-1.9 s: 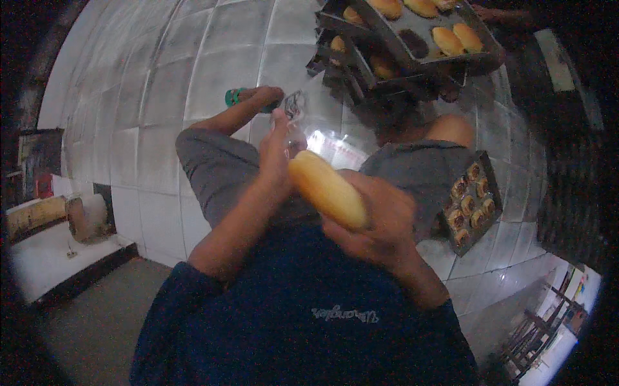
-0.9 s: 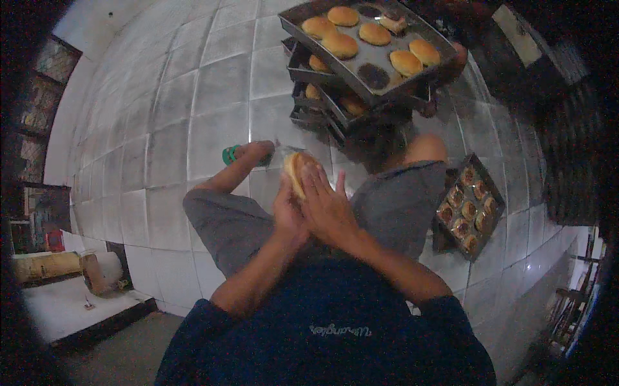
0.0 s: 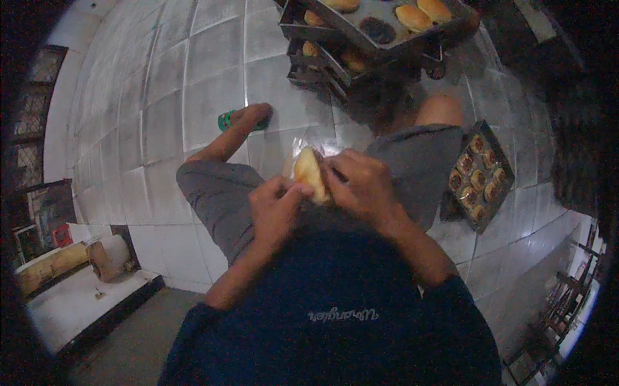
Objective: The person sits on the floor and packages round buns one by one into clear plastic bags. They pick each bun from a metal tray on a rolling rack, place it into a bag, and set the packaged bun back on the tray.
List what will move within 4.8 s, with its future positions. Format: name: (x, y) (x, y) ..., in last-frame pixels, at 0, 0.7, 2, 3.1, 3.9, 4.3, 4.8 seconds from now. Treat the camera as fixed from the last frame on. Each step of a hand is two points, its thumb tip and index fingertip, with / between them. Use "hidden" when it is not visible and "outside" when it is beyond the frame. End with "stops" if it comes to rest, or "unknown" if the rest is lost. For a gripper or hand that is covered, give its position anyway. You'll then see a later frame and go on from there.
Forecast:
round golden bun: (310, 175) (346, 144) (353, 134) (393, 195) (380, 180) (409, 28) (379, 21)
clear printed plastic bag: (310, 172) (342, 149) (354, 145) (398, 183) (381, 180) (408, 26) (378, 21)
left hand: (305, 179)/(302, 190) (318, 160)/(321, 184) (300, 99)/(378, 105) (386, 148)/(384, 155) (375, 192)/(366, 182) (317, 176)/(321, 159) (322, 191)/(316, 184)
right hand: (326, 170)/(330, 165) (358, 143)/(363, 136) (339, 220)/(346, 209) (434, 165)/(430, 169) (431, 196)/(435, 191) (418, 49)/(428, 22) (328, 178)/(333, 163)

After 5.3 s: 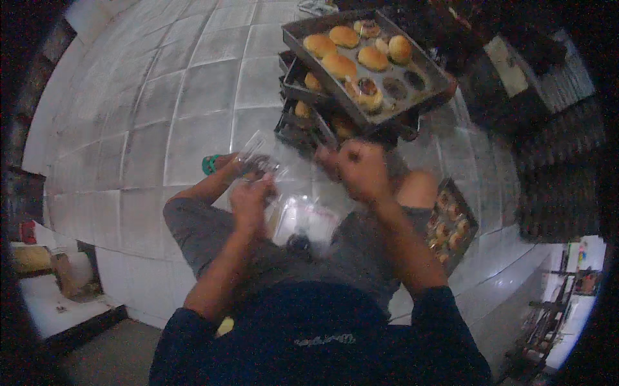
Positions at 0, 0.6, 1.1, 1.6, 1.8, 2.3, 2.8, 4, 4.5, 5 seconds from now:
round golden bun: (339, 65) (351, 70) (356, 70) (326, 184) (373, 226) (321, 195) (329, 233) (338, 188) (302, 214) (329, 198)
clear printed plastic bag: (257, 162) (272, 175) (247, 163) (273, 170) (270, 175) (282, 159) (283, 166) (285, 167) (303, 197) (328, 207)
left hand: (268, 178)/(269, 180) (273, 185)/(273, 189) (238, 166)/(254, 175) (259, 175)/(274, 175) (258, 176)/(278, 177) (279, 186)/(288, 180) (264, 175)/(274, 192) (311, 213)/(298, 183) (278, 203)/(302, 198) (269, 206)/(300, 216)
right hand: (326, 149)/(340, 163) (333, 69)/(339, 65) (353, 84)/(355, 69) (331, 192)/(339, 171) (355, 237)/(373, 207) (323, 194)/(316, 191) (339, 235)/(335, 217) (330, 209)/(340, 178) (313, 218)/(316, 201) (325, 215)/(331, 206)

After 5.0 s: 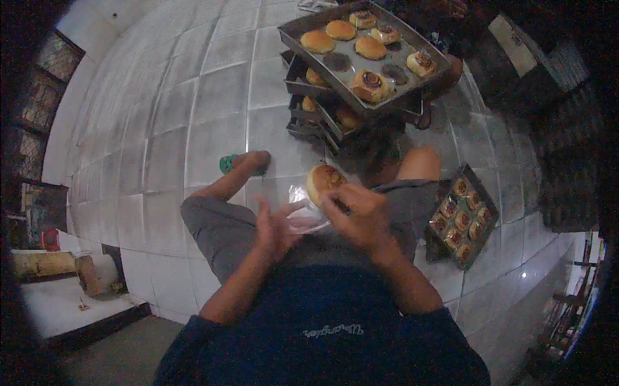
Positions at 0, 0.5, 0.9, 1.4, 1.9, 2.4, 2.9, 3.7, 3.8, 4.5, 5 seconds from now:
round golden bun: (326, 185) (320, 186) (330, 180) (385, 232) (374, 223) (364, 251) (354, 177) (345, 55) stops
clear printed plastic bag: (321, 193) (311, 202) (330, 187) (383, 231) (374, 212) (364, 253) (354, 177) (345, 55) stops
round golden bun: (317, 41) (317, 41) (317, 41) (317, 41) (317, 41) (317, 41) (317, 41) (317, 41) (317, 41) (324, 39) (300, 84)
clear printed plastic bag: hidden hidden hidden hidden hidden hidden hidden (305, 214) (314, 175) (280, 149) (265, 149)
left hand: (275, 198)/(307, 207) (277, 176)/(337, 167) (285, 169)/(337, 157) (348, 214)/(358, 203) (356, 188)/(354, 192) (341, 254)/(334, 255) (320, 225)/(321, 212) (322, 247)/(319, 233) (326, 236)/(325, 224) (280, 160)/(280, 161) (256, 152)/(267, 161)
right hand: (324, 203)/(330, 194) (322, 189)/(324, 164) (305, 255)/(314, 248) (393, 249)/(402, 229) (420, 200)/(415, 204) (391, 265)/(393, 262) (359, 190)/(369, 161) (321, 218)/(328, 211) (328, 189)/(335, 190) (331, 34)/(336, 35) (314, 84)/(327, 69)

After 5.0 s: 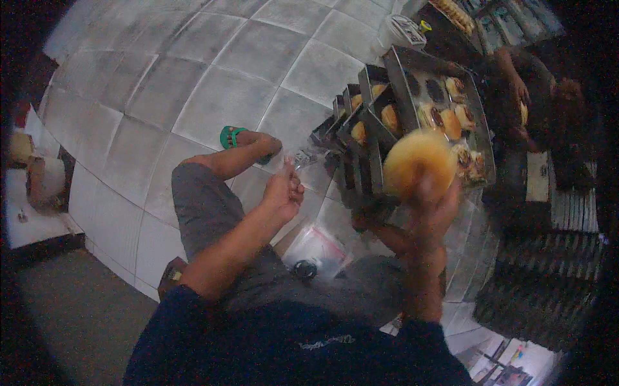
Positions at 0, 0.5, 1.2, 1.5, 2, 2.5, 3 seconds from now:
round golden bun: (420, 167) (370, 239) (305, 237) (328, 258) (351, 254) (374, 276) (396, 269)
clear printed plastic bag: (300, 160) (339, 191) (305, 225) (338, 265) (345, 266) (370, 295) (398, 294)
left hand: (287, 158)/(295, 174) (350, 238)/(343, 219) (297, 228)/(323, 229) (328, 292)/(321, 284) (298, 238)/(310, 257) (361, 259)/(397, 270) (368, 257)/(417, 261)
right hand: (426, 170)/(434, 152) (381, 255)/(382, 230) (321, 272)/(333, 250) (351, 276)/(356, 271) (352, 272)/(357, 268) (340, 332)/(347, 325) (362, 343)/(371, 334)

